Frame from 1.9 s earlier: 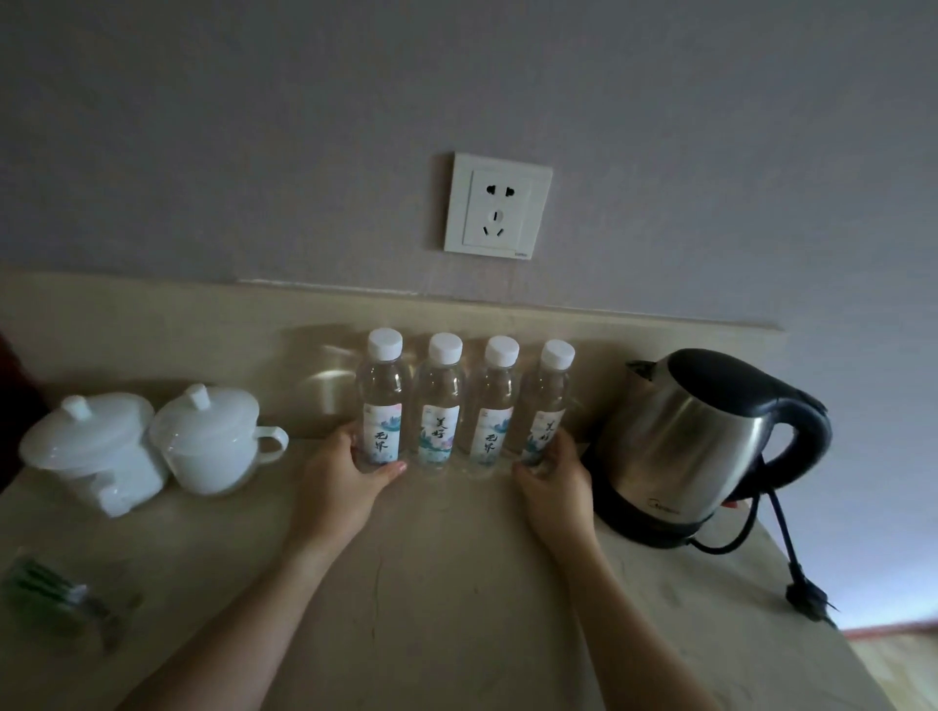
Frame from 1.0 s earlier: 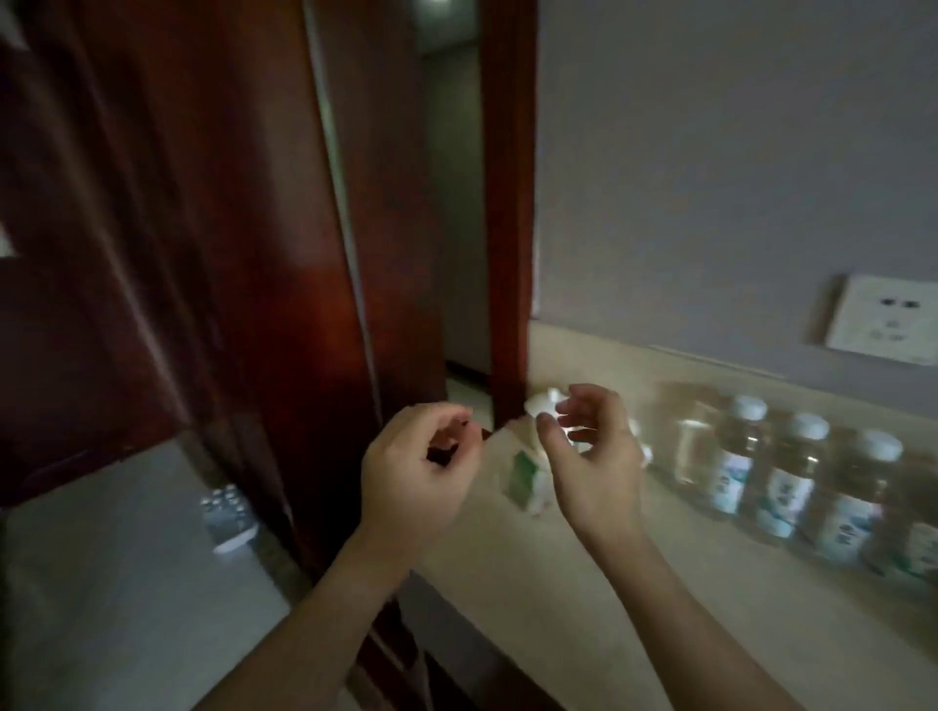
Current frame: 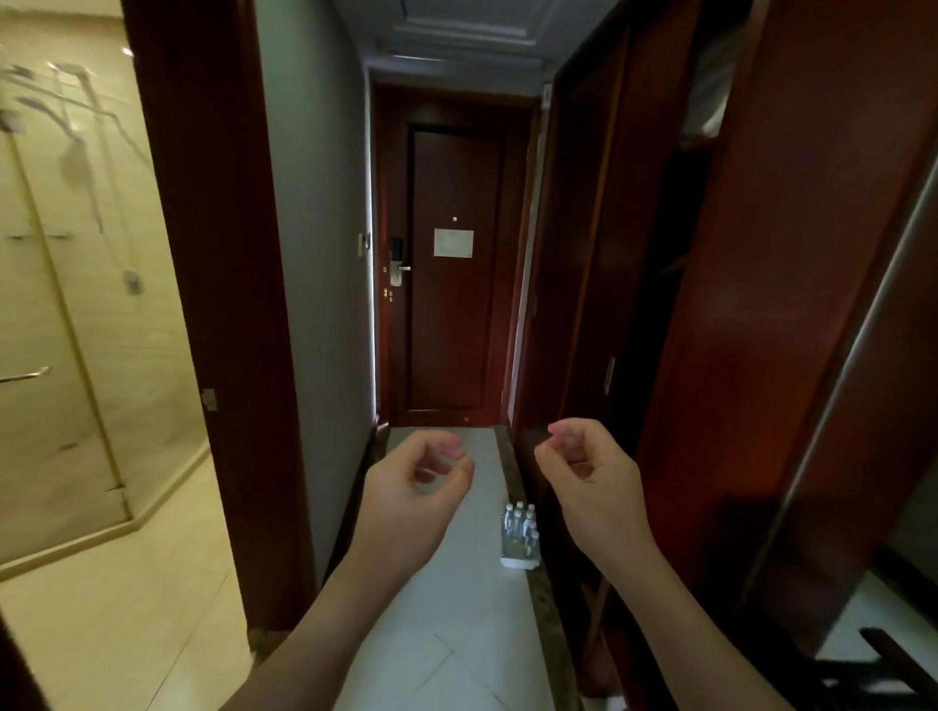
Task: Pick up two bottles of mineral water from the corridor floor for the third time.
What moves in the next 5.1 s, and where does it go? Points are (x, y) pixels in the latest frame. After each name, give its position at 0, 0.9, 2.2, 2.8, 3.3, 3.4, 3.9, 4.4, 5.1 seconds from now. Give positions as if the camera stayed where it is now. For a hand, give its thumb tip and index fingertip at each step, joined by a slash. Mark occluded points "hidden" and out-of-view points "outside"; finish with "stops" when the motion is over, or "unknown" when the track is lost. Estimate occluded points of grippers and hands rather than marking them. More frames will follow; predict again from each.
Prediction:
clear water bottle with white cap: hidden (507, 520) (507, 520) (507, 518) (509, 490) (513, 467) (538, 324) (550, 261) (539, 287)
clear water bottle with red-marked label: hidden (517, 520) (517, 520) (514, 522) (519, 496) (524, 470) (549, 322) (560, 266) (508, 301)
left hand: (464, 462)/(464, 450) (474, 318)/(475, 311) (516, 440)/(517, 435) (510, 519)/(510, 511) (511, 491)/(512, 484) (515, 468)/(515, 462) (543, 323)/(543, 316) (555, 257)/(556, 253) (530, 278)/(539, 266)
right hand: (539, 448)/(543, 432) (503, 312)/(505, 309) (527, 453)/(532, 452) (509, 518)/(519, 515) (508, 491)/(521, 489) (513, 465)/(525, 465) (541, 318)/(551, 313) (555, 259)/(564, 254) (515, 281)/(524, 275)

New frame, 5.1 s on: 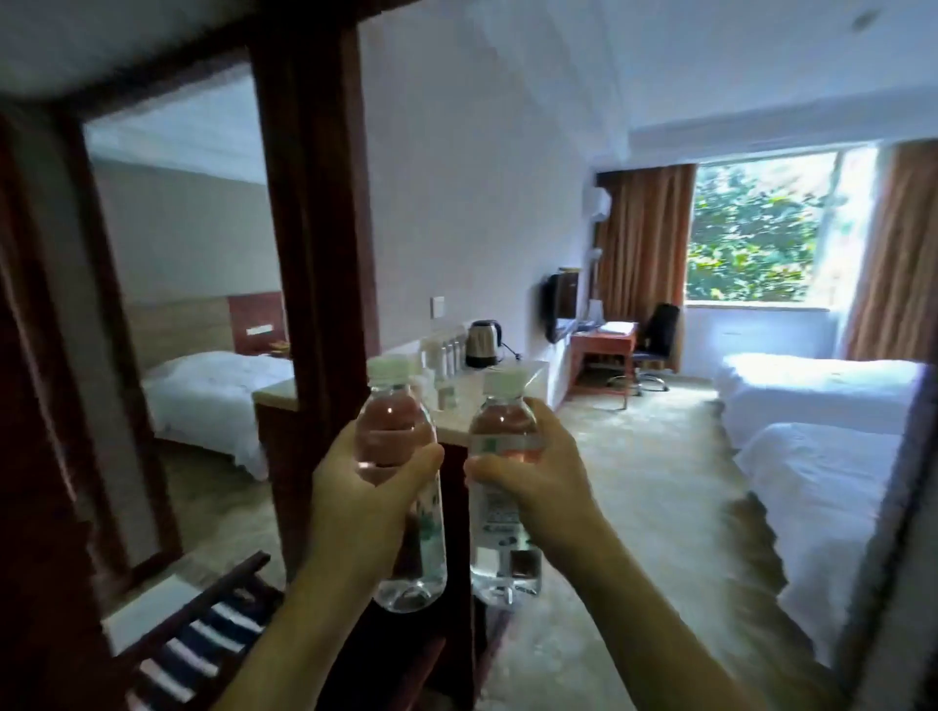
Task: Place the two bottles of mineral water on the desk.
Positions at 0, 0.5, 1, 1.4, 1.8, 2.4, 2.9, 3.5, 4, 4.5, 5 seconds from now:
clear water bottle with white cap: (399, 484) (599, 386) (585, 330) (620, 319) (636, 301) (645, 287) (664, 284) (654, 279) (655, 282) (652, 280) (641, 283)
clear water bottle with red-marked label: (506, 487) (678, 389) (629, 327) (656, 321) (664, 300) (664, 289) (679, 283) (666, 279) (666, 280) (662, 277) (650, 280)
left hand: (442, 452)/(422, 424) (622, 375)/(608, 361) (604, 325)/(597, 319) (633, 315)/(631, 312) (647, 297)/(641, 292) (653, 285)/(651, 283) (671, 284)/(668, 282) (659, 279)/(657, 278) (659, 282)/(657, 281) (656, 279)/(652, 279) (644, 282)/(640, 282)
right hand: (471, 470)/(482, 426) (652, 385)/(672, 364) (624, 328)/(637, 321) (651, 321)/(662, 315) (658, 303)/(665, 296) (661, 289)/(668, 287) (675, 286)/(678, 283) (663, 282)/(665, 280) (663, 284)/(665, 282) (657, 282)/(658, 279) (646, 285)/(648, 281)

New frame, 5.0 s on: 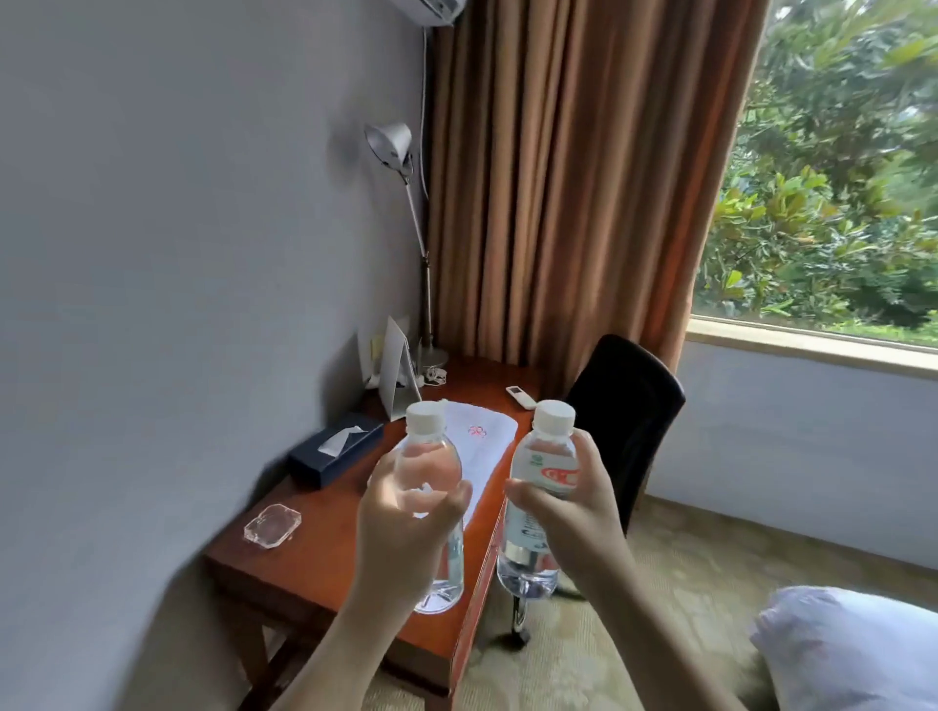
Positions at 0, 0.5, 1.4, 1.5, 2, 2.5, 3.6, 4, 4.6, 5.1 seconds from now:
clear water bottle with white cap: (431, 506) (404, 445) (383, 561) (392, 563) (380, 569) (302, 515) (329, 490) (303, 516) (302, 527) (302, 525)
clear water bottle with red-marked label: (539, 501) (448, 433) (412, 522) (414, 525) (411, 539) (337, 494) (352, 489) (347, 490) (332, 498) (325, 499)
left hand: (468, 487)/(441, 447) (429, 441)/(410, 425) (405, 556)/(377, 548) (410, 558)/(382, 546) (401, 566)/(376, 562) (328, 532)/(306, 526) (329, 515)/(320, 502) (332, 530)/(311, 516) (329, 535)/(308, 528) (329, 536)/(303, 523)
right hand: (504, 487)/(529, 448) (430, 444)/(431, 409) (405, 542)/(401, 514) (407, 545)/(404, 516) (411, 565)/(401, 538) (333, 527)/(344, 505) (343, 515)/(343, 499) (341, 520)/(344, 496) (334, 523)/(330, 503) (328, 525)/(328, 500)

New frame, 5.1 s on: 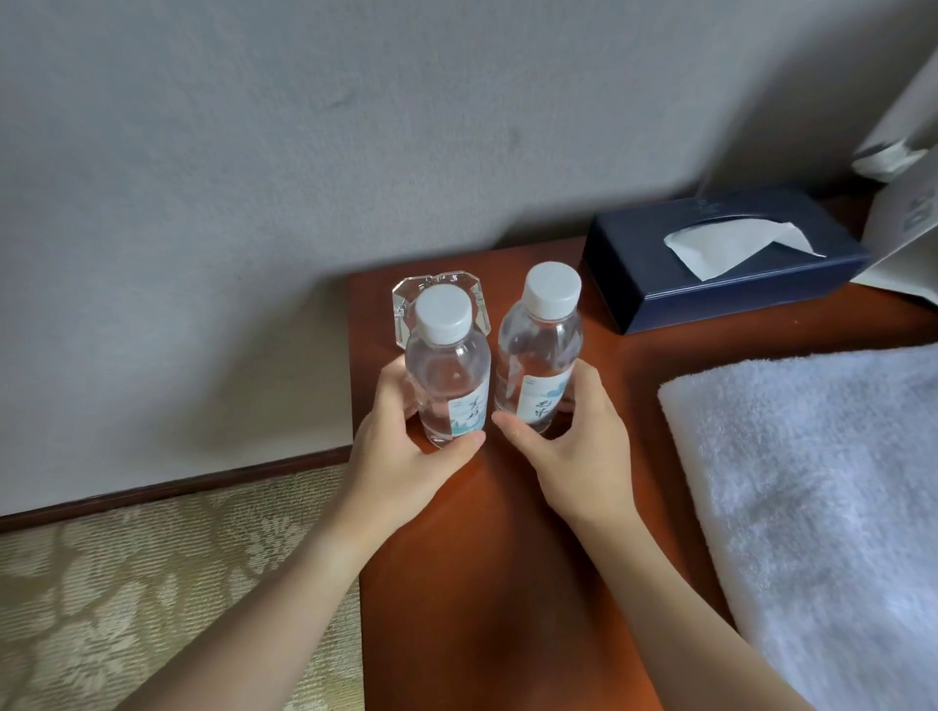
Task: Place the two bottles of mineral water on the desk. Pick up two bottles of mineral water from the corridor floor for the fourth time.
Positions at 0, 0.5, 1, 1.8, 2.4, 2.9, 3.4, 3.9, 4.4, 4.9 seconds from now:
left hand: (479, 439)/(446, 368) (473, 437)/(459, 377) (472, 439)/(455, 377) (382, 401)/(294, 276) unknown
right hand: (496, 413)/(544, 358) (503, 416)/(536, 360) (498, 418)/(536, 371) (494, 411)/(613, 283) unknown

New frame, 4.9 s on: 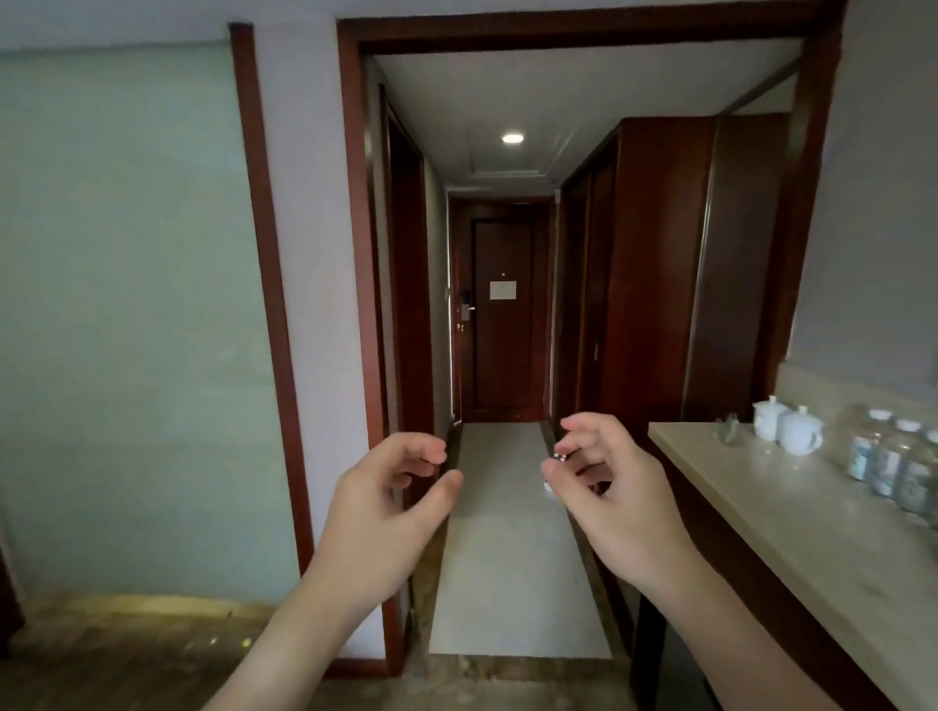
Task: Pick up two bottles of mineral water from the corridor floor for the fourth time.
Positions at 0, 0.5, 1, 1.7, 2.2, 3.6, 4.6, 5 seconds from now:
clear water bottle with teal label: hidden hidden hidden hidden (562, 470) (562, 470) (563, 470) (562, 427)
clear water bottle with teal label: hidden hidden hidden hidden (564, 474) (564, 474) (565, 472) (566, 433)
left hand: (455, 475)/(452, 459) (487, 354)/(485, 350) (533, 336)/(533, 332) (518, 313)/(517, 308) (530, 312)/(529, 308) (558, 395)/(560, 398) (561, 470)/(565, 467) (561, 427)/(564, 424)
right hand: (542, 468)/(552, 427) (508, 343)/(515, 329) (547, 326)/(551, 318) (525, 301)/(527, 297) (533, 305)/(536, 302) (564, 397)/(567, 396) (558, 471)/(565, 470) (561, 433)/(568, 432)

